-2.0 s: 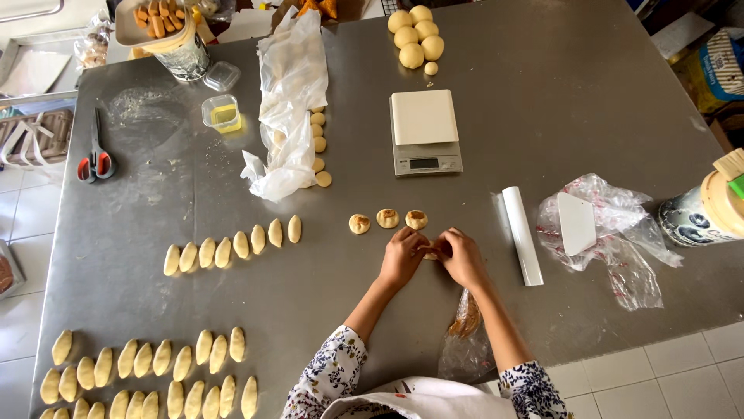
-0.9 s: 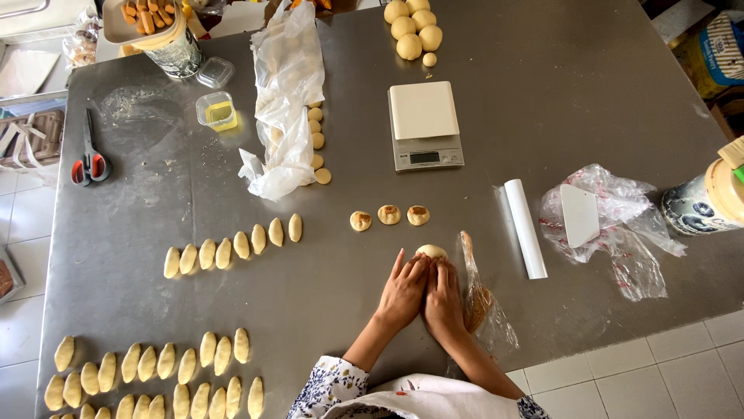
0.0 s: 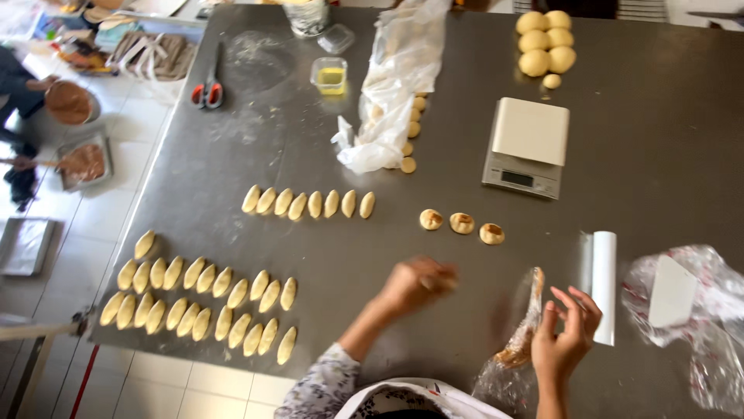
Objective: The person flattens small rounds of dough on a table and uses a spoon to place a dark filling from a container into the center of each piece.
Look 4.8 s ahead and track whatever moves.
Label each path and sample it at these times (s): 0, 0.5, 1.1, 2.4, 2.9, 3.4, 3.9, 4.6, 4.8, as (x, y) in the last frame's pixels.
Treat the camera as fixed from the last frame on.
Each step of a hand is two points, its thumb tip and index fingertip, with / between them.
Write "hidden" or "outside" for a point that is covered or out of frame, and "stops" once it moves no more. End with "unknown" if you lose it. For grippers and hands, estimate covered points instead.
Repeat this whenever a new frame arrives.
filled dough piece: (432, 280) (261, 209) (252, 215) stops
filled dough piece: (431, 219) (431, 219) (434, 217) (436, 225) (379, 222) (319, 218) (298, 219) (268, 219) (268, 219)
left hand: (449, 283)/(453, 274) (261, 207)/(254, 201) (433, 209)/(434, 202) (432, 229)/(430, 216) (437, 259)/(445, 247) (323, 231)/(312, 214) (301, 219)/(278, 201) (459, 225)/(463, 218) (459, 247)/(465, 228)
right hand: (553, 303)/(555, 292) (538, 290)/(539, 279) (449, 218)/(446, 217) (443, 244)/(444, 241) (458, 250)/(470, 236) (459, 254)/(474, 240) (472, 235)/(488, 220) (479, 226)/(474, 225) (465, 253)/(462, 247)

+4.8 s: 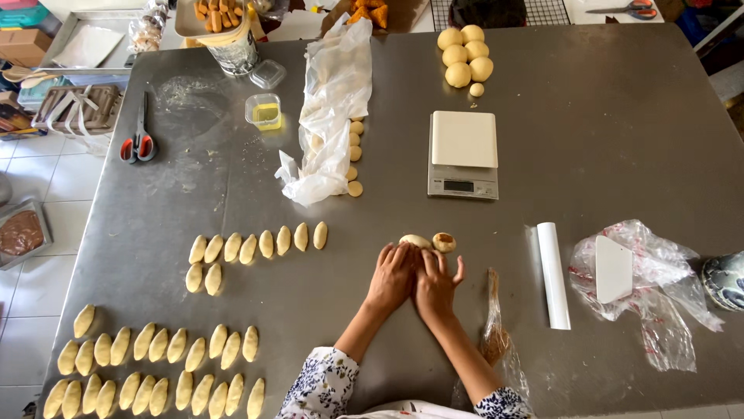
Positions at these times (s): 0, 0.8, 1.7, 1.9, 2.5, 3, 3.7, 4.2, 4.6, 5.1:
filled dough piece: (415, 242) (416, 255) (248, 272) (231, 285) stops
filled dough piece: (444, 241) (444, 241) (444, 241) (444, 241) (441, 237) (444, 250) (443, 252) (390, 256) (343, 260) (245, 274)
left hand: (412, 266)/(414, 247) (414, 252)/(411, 234) (260, 268)/(255, 253) (234, 269)/(221, 252) (420, 234)/(418, 224) (437, 273)/(440, 253) (434, 256)/(434, 242) (454, 290)/(461, 279) (333, 273)/(337, 264) (251, 276)/(245, 267)
right hand: (421, 269)/(417, 264) (428, 275)/(434, 262) (436, 278)/(450, 263) (433, 278)/(446, 262) (447, 231)/(442, 226) (441, 278)/(446, 263) (451, 276)/(450, 266) (548, 294)/(549, 281) (543, 305)/(545, 294) (527, 305)/(537, 296)

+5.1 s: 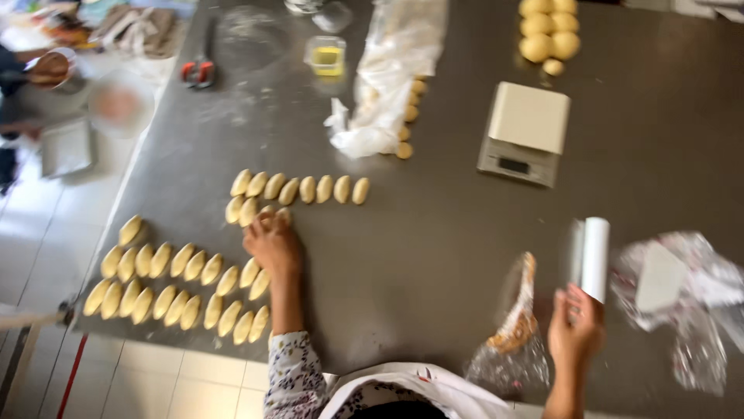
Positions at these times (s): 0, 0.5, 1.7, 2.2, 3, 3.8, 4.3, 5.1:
piping bag of brown filling: (514, 328) (505, 324) (484, 301) (489, 306) (489, 306) (308, 143) (296, 129) (296, 129)
white plastic sheet: (389, 76) (389, 76) (389, 76) (389, 76) (389, 76) (389, 76) (375, 80) (377, 78)
left hand: (287, 220)/(283, 211) (441, 232)/(445, 224) (394, 244)/(399, 241) (290, 237)/(288, 228) (273, 189)/(269, 180) (283, 198)/(280, 178) (310, 235)/(311, 224) (324, 212)/(325, 203)
right hand: (557, 293)/(569, 286) (503, 249)/(502, 241) (402, 252)/(402, 237) (316, 244)/(317, 240) (344, 250)/(353, 222) (325, 135)/(330, 123) (357, 97)/(358, 83) (451, 14)/(462, 7)

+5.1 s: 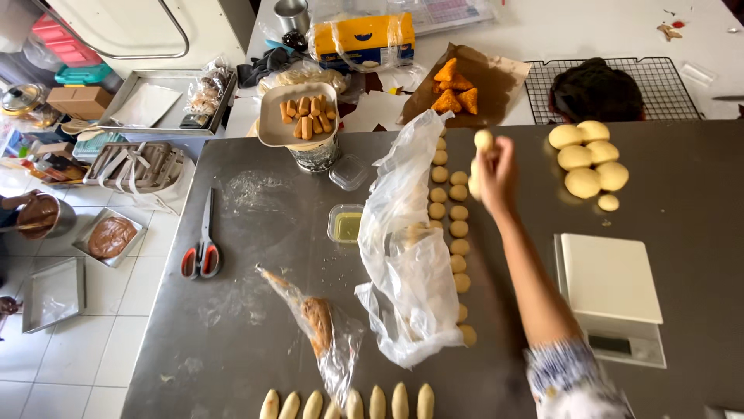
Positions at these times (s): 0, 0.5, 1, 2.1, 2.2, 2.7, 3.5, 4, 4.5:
small dough round: hidden (439, 352) outside (465, 392) (465, 393) (471, 395) (462, 395) stops
small dough round: hidden (493, 408) (520, 400) outside outside (539, 418) (530, 398) (512, 397) (527, 407)
small dough round: hidden (514, 414) (539, 404) outside outside outside outside (605, 408) outside
left hand: (345, 388)/(345, 374) (420, 391)/(405, 359) (469, 416)/(455, 397) outside/(466, 389) outside/(473, 388) outside/(467, 392) outside/(497, 410) outside/(534, 411) outside/(537, 407)
right hand: (479, 151)/(490, 143) (483, 416)/(505, 374) outside/(521, 394) outside/(538, 405) outside/(535, 408) outside/(566, 408) (537, 412)/(540, 401) (591, 405)/(611, 393) outside

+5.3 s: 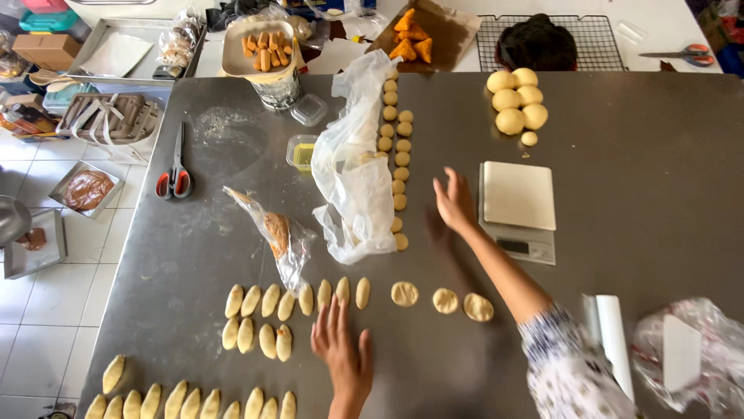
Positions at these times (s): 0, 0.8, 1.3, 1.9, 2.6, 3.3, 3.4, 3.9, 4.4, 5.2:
small dough round: hidden (368, 313) (375, 344) (374, 323) (381, 327) stops
small dough round: hidden hidden (390, 344) (411, 330) stops
small dough round: hidden hidden (403, 353) (430, 341) (445, 334) (456, 332) (454, 330) (447, 351) (448, 333) (448, 333)
small dough round: hidden hidden hidden hidden (461, 341) (486, 337) (477, 332) (479, 351) hidden hidden
left hand: (366, 332)/(341, 304) (346, 349)/(330, 323) (381, 350)/(379, 335) (406, 366)/(380, 321) (446, 383)/(416, 327) (474, 381)/(453, 324) (474, 381)/(452, 324) (480, 417)/(455, 350) (445, 375)/(426, 338) (524, 349)/(505, 295)
right hand: (435, 181)/(447, 168) (368, 327)/(365, 314) (396, 358)/(393, 337) (426, 348)/(430, 328) (447, 343)/(446, 327) (490, 342)/(489, 324) (484, 343)/(480, 318) (459, 368)/(462, 353) (384, 181)/(392, 175) (506, 323)/(523, 298)

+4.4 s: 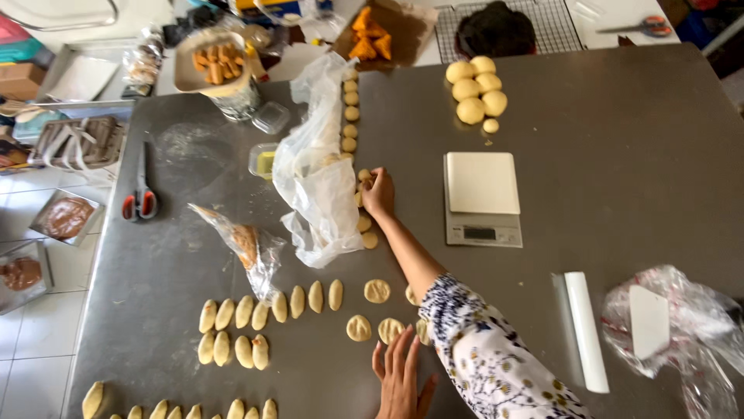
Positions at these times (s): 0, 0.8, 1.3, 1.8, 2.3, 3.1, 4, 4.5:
small dough round: hidden (510, 302) (493, 329) (490, 330) (489, 333) (511, 340) stops
small dough round: hidden hidden (512, 338) (512, 342) (524, 295) (537, 295) stops
small dough round: hidden (380, 232) (380, 232) (380, 232) (380, 232) (378, 231) (556, 340) (558, 352)
small dough round: (370, 240) (370, 240) (370, 240) (370, 240) (370, 240) (377, 242) (581, 323) (555, 314)
left hand: (434, 373)/(413, 338) (513, 340)/(492, 287) (494, 318)/(484, 282) (500, 381)/(491, 324) (500, 390)/(490, 337) (445, 373)/(430, 342) (550, 382)/(527, 314) (555, 387)/(542, 330)
right hand: (365, 178)/(373, 172) (495, 315)/(509, 289) (490, 337)/(496, 320) (496, 348)/(506, 331) (509, 298)/(514, 283) (378, 227)/(378, 218) (561, 314)/(574, 304) (535, 330)/(541, 307)

